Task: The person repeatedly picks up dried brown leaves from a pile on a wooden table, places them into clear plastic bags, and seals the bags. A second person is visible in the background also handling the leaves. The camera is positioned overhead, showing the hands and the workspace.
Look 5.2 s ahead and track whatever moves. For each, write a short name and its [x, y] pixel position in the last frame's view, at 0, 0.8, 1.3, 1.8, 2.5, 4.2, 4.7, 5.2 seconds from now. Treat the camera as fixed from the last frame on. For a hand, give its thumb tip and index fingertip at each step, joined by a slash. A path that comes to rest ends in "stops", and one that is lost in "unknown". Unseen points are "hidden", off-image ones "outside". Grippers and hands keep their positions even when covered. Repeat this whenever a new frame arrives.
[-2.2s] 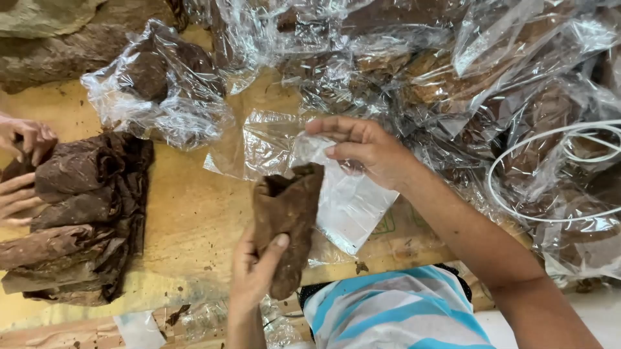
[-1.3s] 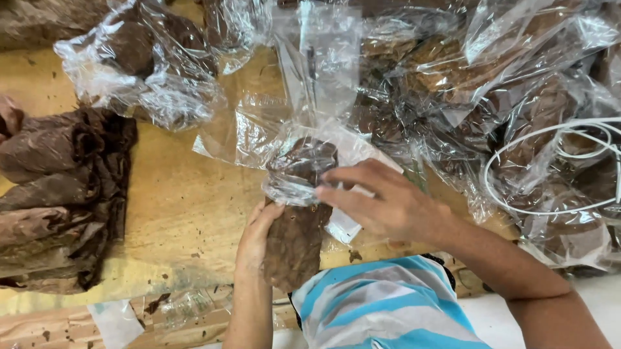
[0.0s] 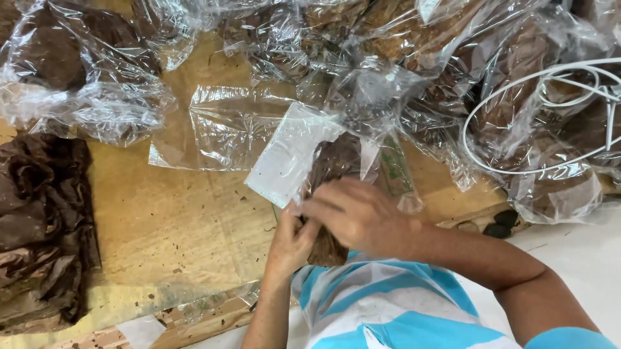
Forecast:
dark brown rolled leaf bundle: [332, 197] [340, 181] [341, 171] [348, 174] [319, 169] hidden hidden hidden
clear plastic bag: [354, 131] [348, 130] [355, 140] [355, 148] [319, 179] hidden hidden hidden
left hand: [319, 213]/[322, 204] [337, 190]/[326, 173] [330, 219]/[328, 197] [331, 219]/[329, 194] [311, 198]/[290, 169] unknown
right hand: [310, 213]/[304, 210] [374, 213]/[366, 205] [329, 244]/[326, 210] [329, 217]/[318, 212] [357, 277]/[346, 283] unknown

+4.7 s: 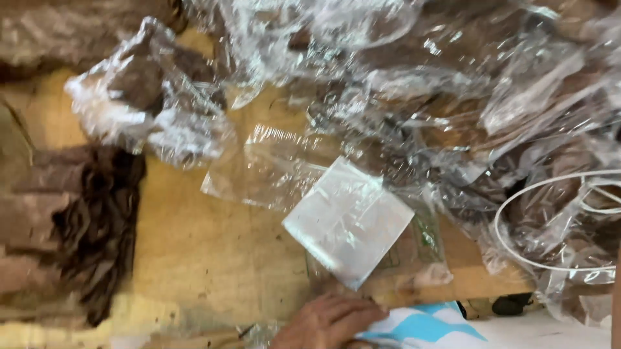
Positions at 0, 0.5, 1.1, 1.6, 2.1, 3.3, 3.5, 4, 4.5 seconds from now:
clear plastic bag: [267, 173] [267, 173] [267, 173] [281, 193] [277, 190] [284, 195] [291, 203] [287, 204] [282, 201]
left hand: [368, 336]/[382, 310] [307, 272]/[314, 253] [331, 239]/[316, 198] [341, 242]/[336, 238] [341, 233]/[340, 234] [339, 244]/[332, 227] [341, 242]/[331, 238] [348, 239]/[343, 233] [349, 236]/[341, 232]

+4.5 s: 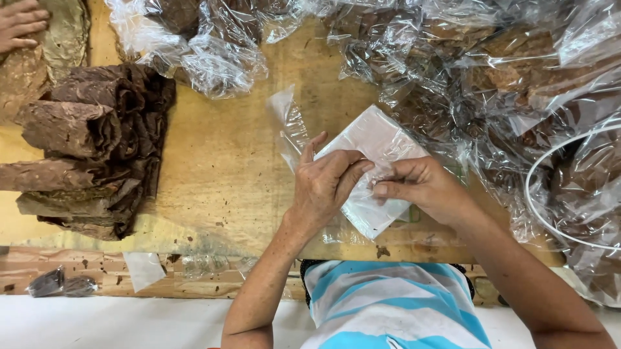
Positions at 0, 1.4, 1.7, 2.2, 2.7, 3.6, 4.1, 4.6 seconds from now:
clear plastic bag: [306, 136] [317, 132] [321, 132] [330, 127] [333, 135] [327, 148] [324, 157] [329, 219]
left hand: [371, 165]/[364, 162] [393, 162]/[389, 160] [382, 164]/[381, 158] [398, 173]/[394, 168] [399, 177]/[395, 170] [380, 191]/[374, 180] [358, 232]/[348, 218] [297, 230]/[296, 178]
right hand: [371, 189]/[374, 187] [382, 194]/[385, 186] [400, 200]/[393, 183] [395, 186]/[391, 182] [397, 186]/[392, 182] [387, 212]/[386, 206] [383, 215]/[382, 211] [352, 291]/[345, 285]

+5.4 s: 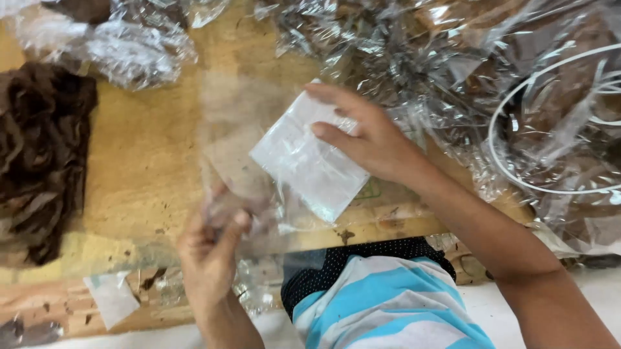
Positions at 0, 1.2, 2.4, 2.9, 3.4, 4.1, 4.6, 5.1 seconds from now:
clear plastic bag: [243, 174] [275, 262] [297, 241] [277, 249] [338, 235] [295, 191] [351, 160] [380, 152]
left hand: [241, 219]/[220, 183] [323, 219]/[270, 162] [364, 172]/[358, 173] [357, 233]/[337, 219] [307, 219]/[303, 222] [366, 211]/[347, 183] [325, 189]/[331, 177] [392, 199]/[388, 177]
right hand: [316, 126]/[308, 87] [321, 202]/[319, 197] [362, 193]/[359, 184] [348, 222]/[353, 222] [383, 187]/[383, 198] [380, 168]/[372, 187] [369, 196]/[402, 195] [386, 204]/[380, 182]

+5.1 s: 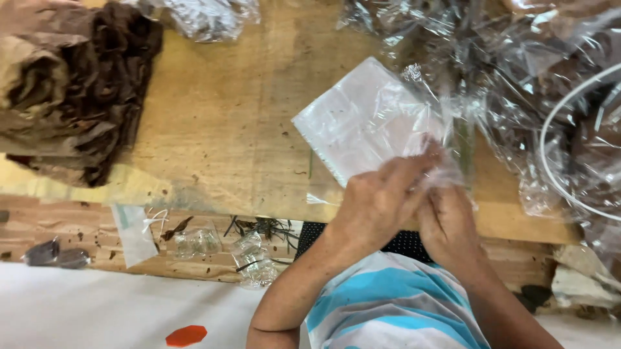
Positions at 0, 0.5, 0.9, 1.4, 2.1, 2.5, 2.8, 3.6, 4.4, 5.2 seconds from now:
clear plastic bag: [427, 136] [423, 145] [425, 141] [442, 146] [452, 111] [397, 119] [412, 127] [411, 130] [408, 112] [426, 95]
pile of dark brown folded leaves: [80, 97] [80, 97] [80, 97] [69, 90] [199, 100] [207, 105] stops
light brown rolled leaf bundle: [34, 70] [34, 70] [34, 70] outside [182, 64] [188, 45] [188, 45] [188, 45] [142, 92] [327, 171]
left hand: [431, 184]/[432, 161] [279, 173]/[253, 151] [153, 117]/[46, 71] [94, 107]/[95, 94] [213, 155]/[219, 139] [335, 206]/[298, 170] [368, 182]/[370, 176] [287, 125]/[231, 51] [101, 162]/[105, 144] [295, 184]/[289, 178]
right hand: [420, 192]/[418, 170] [394, 244]/[397, 182] [397, 207]/[391, 167] [432, 196]/[428, 161] [424, 135]/[457, 82] [373, 158]/[419, 85] [381, 152]/[423, 85] [421, 186]/[411, 173] [399, 151]/[402, 110] [415, 139]/[387, 119]

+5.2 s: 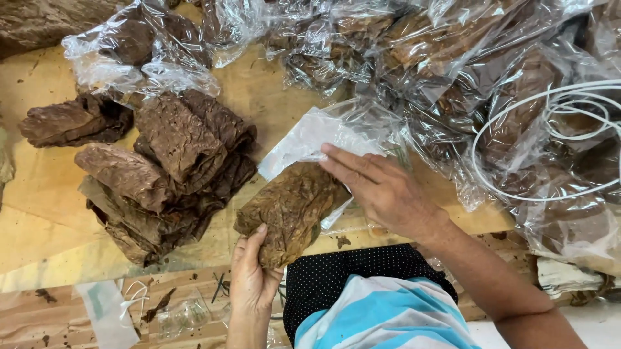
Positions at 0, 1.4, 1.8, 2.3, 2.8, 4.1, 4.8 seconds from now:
clear plastic bag: [354, 136] [347, 149] [336, 142] [313, 155] [310, 154] [302, 147] [308, 145]
light brown rolled leaf bundle: [289, 211] [288, 220] [290, 212] [283, 208] [300, 196] [299, 179] [307, 178]
left hand: [266, 230]/[261, 225] [287, 236]/[260, 215] [283, 241]/[260, 218] [278, 238]/[260, 221] [303, 242]/[286, 222] [311, 217]/[301, 201] [313, 210]/[324, 221]
right hand: [358, 171]/[326, 159] [313, 177]/[310, 164] [297, 231]/[296, 207] [298, 242]/[300, 223] [273, 234]/[276, 235] [290, 220]/[284, 208] [291, 228]/[286, 214]

